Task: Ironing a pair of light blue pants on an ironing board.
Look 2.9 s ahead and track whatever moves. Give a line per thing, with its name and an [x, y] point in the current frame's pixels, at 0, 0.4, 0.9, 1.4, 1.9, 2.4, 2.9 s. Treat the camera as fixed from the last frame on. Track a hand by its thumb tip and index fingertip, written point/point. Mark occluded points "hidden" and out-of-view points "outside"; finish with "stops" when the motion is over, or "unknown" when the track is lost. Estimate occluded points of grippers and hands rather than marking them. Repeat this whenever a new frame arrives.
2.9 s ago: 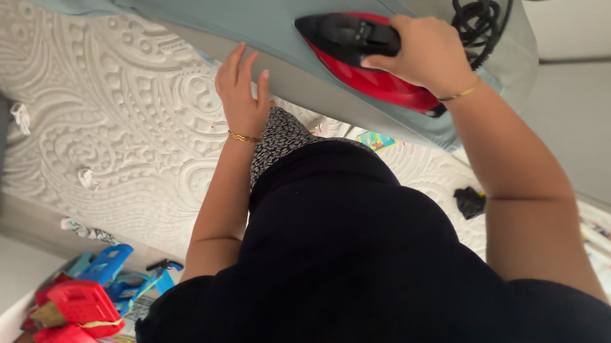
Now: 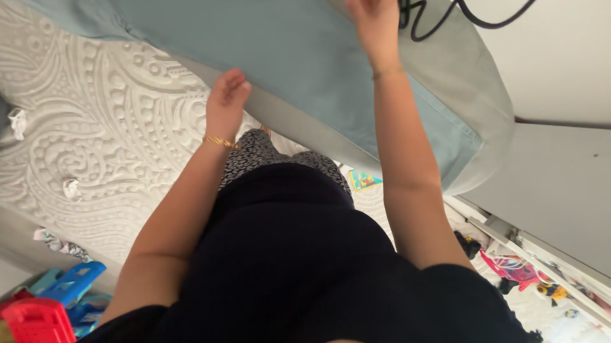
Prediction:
light blue pants: [291, 57] [293, 64] [271, 53] [270, 59] [269, 87] [281, 119] [292, 135]
left hand: [251, 86]/[242, 72] [215, 73]/[216, 65] [141, 60]/[138, 55] [87, 23]/[35, 9] [59, 52]/[35, 25] [99, 150]/[96, 142] [212, 169]/[221, 160]

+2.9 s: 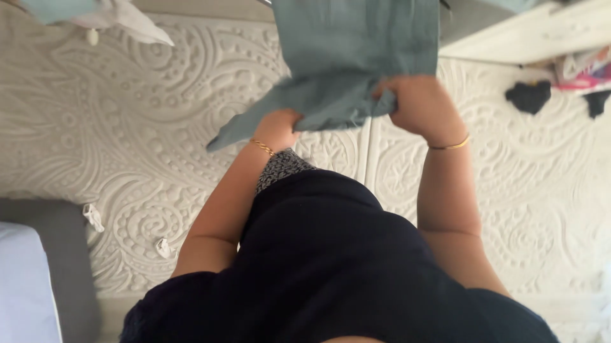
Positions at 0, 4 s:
light blue pants: [348, 62] outside
right hand: [394, 107]/[381, 97] outside

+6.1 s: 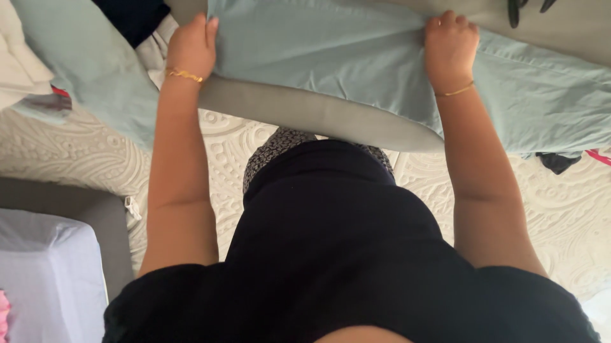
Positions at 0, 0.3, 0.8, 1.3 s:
light blue pants: [401, 67] [450, 71] [456, 72] [470, 73]
left hand: [217, 20]/[206, 31] [220, 9]/[214, 13] [226, 10]/[219, 15] [339, 94]/[347, 97]
right hand: [433, 30]/[437, 30] [404, 27]/[403, 14] [408, 15]/[398, 1] [410, 8]/outside

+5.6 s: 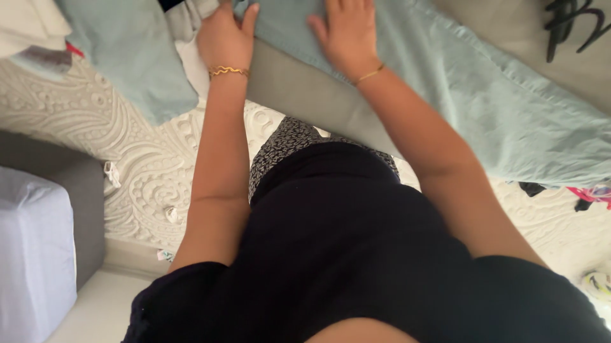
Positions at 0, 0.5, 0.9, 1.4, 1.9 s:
light blue pants: [449, 81] [447, 95] [447, 90] [469, 117] [400, 101]

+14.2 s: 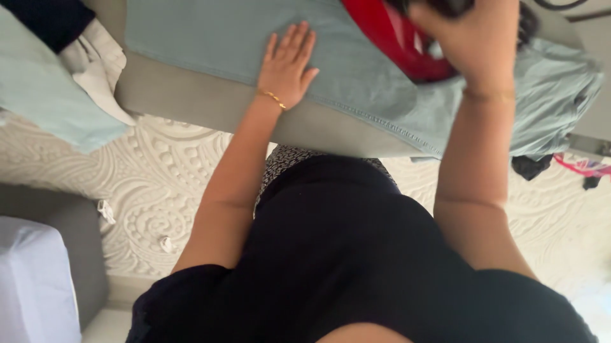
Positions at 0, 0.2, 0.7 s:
red and black iron: hidden [411, 84] [407, 98]
left hand: [315, 69]/[312, 31] [301, 60]/[302, 24] [282, 48]/[288, 23]

